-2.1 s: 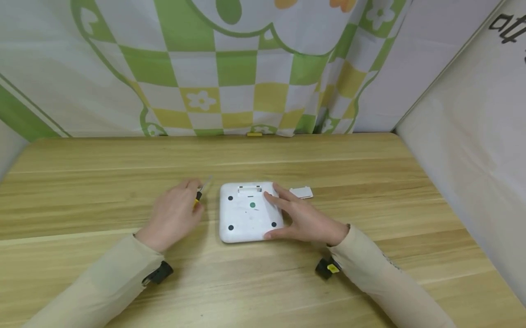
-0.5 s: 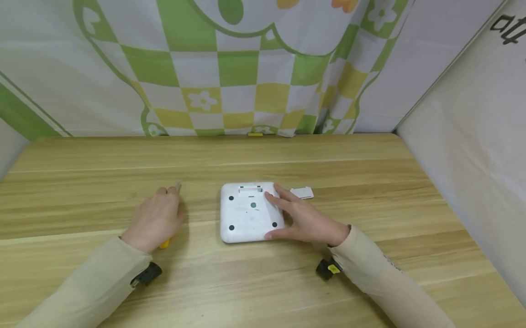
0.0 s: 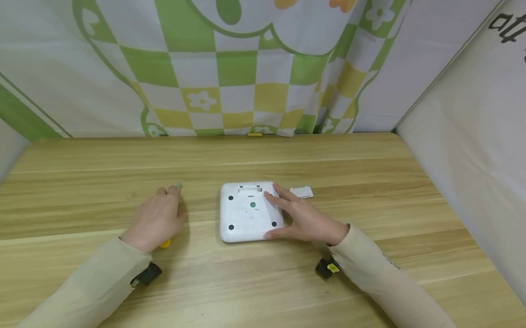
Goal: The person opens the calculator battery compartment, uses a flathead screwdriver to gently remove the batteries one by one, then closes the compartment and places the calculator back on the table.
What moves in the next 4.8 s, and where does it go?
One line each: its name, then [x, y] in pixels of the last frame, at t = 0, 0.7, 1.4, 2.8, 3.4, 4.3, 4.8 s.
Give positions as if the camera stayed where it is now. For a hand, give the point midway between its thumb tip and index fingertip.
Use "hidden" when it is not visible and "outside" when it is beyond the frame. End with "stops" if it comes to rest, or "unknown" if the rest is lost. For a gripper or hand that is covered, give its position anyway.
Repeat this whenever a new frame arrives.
left hand: [172, 205] [174, 203] [200, 196] [236, 209] stops

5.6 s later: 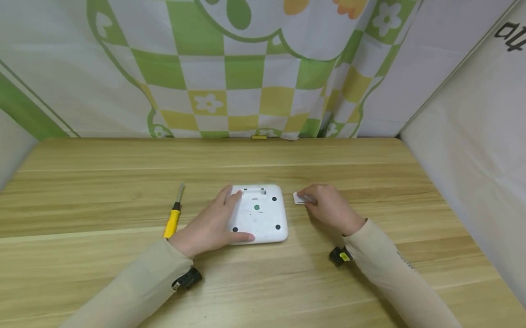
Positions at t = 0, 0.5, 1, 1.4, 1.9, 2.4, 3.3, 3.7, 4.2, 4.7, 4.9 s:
white plastic battery cover: [303, 198] [303, 198] [297, 193] [286, 190] [275, 191] [266, 193] [252, 195] stops
right hand: [295, 199] [294, 198] [290, 195] [281, 192] [271, 193] [261, 194] [246, 196] stops

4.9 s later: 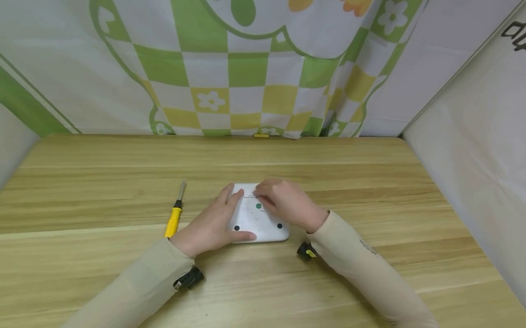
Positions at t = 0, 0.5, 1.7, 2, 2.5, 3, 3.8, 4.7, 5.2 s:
left hand: [241, 211] [241, 211] [241, 211] [241, 211] [241, 212] [242, 212] [242, 207] [241, 200] [241, 197]
right hand: [250, 196] [253, 200] [256, 202] [263, 200] [268, 202] [269, 201] [268, 198] [279, 184] [281, 181]

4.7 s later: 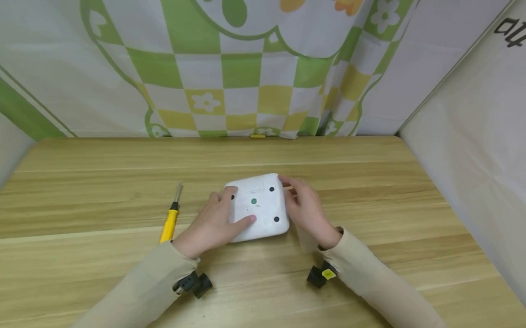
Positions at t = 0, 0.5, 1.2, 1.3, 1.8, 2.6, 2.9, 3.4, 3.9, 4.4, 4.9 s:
left hand: [237, 201] [237, 198] [236, 194] [236, 194] [240, 190] [245, 189] [247, 188] [248, 188] [238, 179] [226, 174] unknown
right hand: [275, 184] [277, 181] [274, 181] [274, 180] [272, 175] [260, 180] [257, 182] [256, 180] [257, 188] [260, 191] unknown

